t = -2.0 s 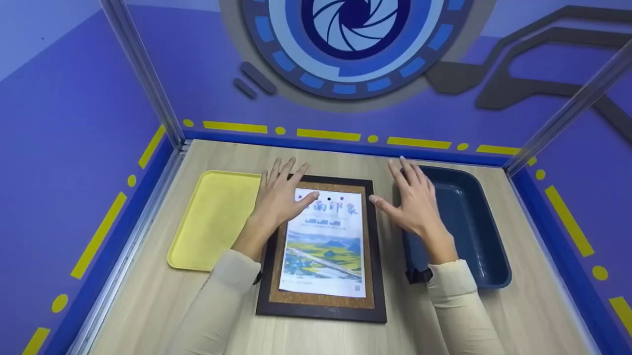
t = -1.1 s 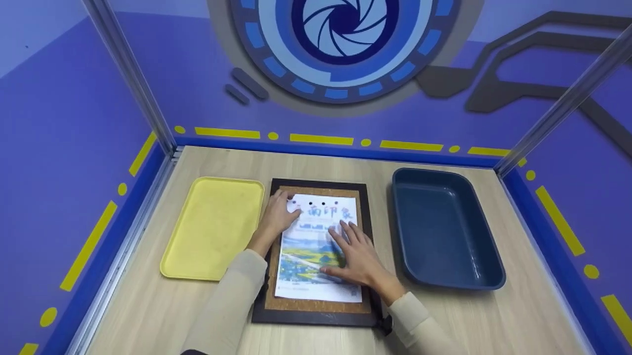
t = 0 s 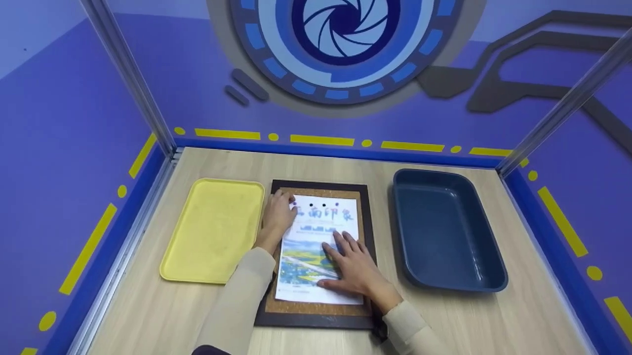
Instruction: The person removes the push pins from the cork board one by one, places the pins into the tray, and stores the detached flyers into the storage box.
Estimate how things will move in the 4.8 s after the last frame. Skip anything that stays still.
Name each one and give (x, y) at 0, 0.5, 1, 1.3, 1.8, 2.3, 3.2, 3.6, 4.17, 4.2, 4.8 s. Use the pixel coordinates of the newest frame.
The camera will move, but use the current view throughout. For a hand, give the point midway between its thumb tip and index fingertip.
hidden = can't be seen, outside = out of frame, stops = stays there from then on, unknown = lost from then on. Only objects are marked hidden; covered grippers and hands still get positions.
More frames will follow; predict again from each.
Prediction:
purple push pin: (294, 203) hidden hidden hidden hidden hidden hidden (291, 198) (258, 210) (257, 210) (240, 219)
left hand: (300, 208) (298, 207) (297, 206) (297, 205) (296, 207) (297, 206) (298, 206) (296, 201) (269, 213) (266, 214) (246, 221)

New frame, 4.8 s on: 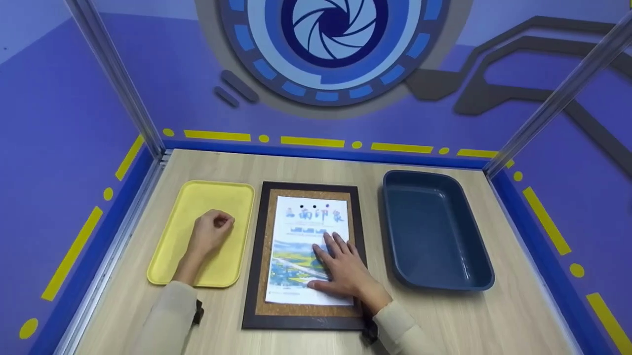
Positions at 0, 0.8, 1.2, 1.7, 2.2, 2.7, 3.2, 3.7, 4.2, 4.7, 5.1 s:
left hand: (236, 223) (231, 227) (232, 227) (234, 227) (235, 222) (266, 212) (301, 209) stops

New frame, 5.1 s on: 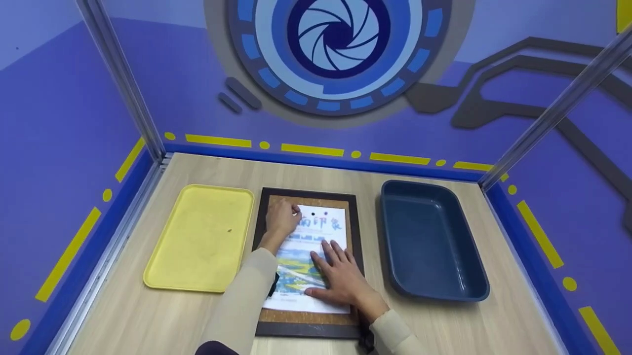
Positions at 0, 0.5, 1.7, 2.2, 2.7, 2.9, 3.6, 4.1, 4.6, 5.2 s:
black push pin: (299, 213) (299, 214) (299, 213) (294, 209) (288, 205) (272, 201) hidden hidden hidden hidden
left hand: (303, 217) (303, 216) (301, 215) (302, 214) (293, 207) (277, 204) (229, 220) (227, 227) (228, 226) (253, 210)

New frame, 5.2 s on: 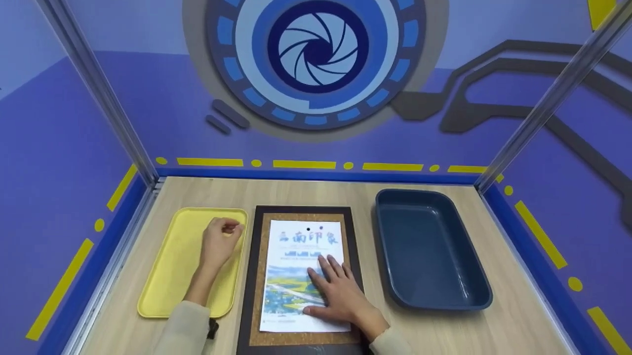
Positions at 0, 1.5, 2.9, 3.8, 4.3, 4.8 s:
left hand: (246, 230) (313, 231) (311, 231) (312, 232) (311, 229) (312, 226)

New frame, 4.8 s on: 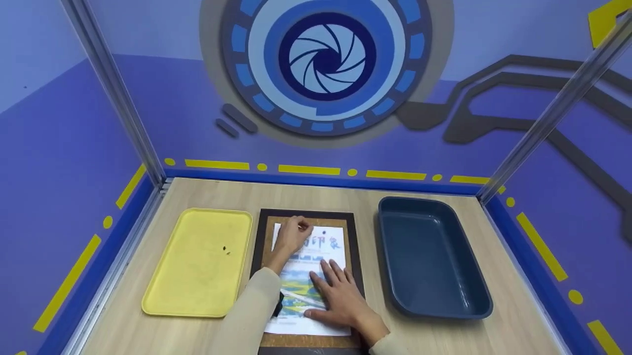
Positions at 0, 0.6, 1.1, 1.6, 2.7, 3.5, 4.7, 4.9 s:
black push pin: (310, 228) (300, 224) (271, 225) (247, 226) hidden hidden (229, 243) (229, 243)
left hand: (315, 230) (305, 228) (277, 227) (252, 228) (232, 236) (248, 231) (327, 232) (330, 234)

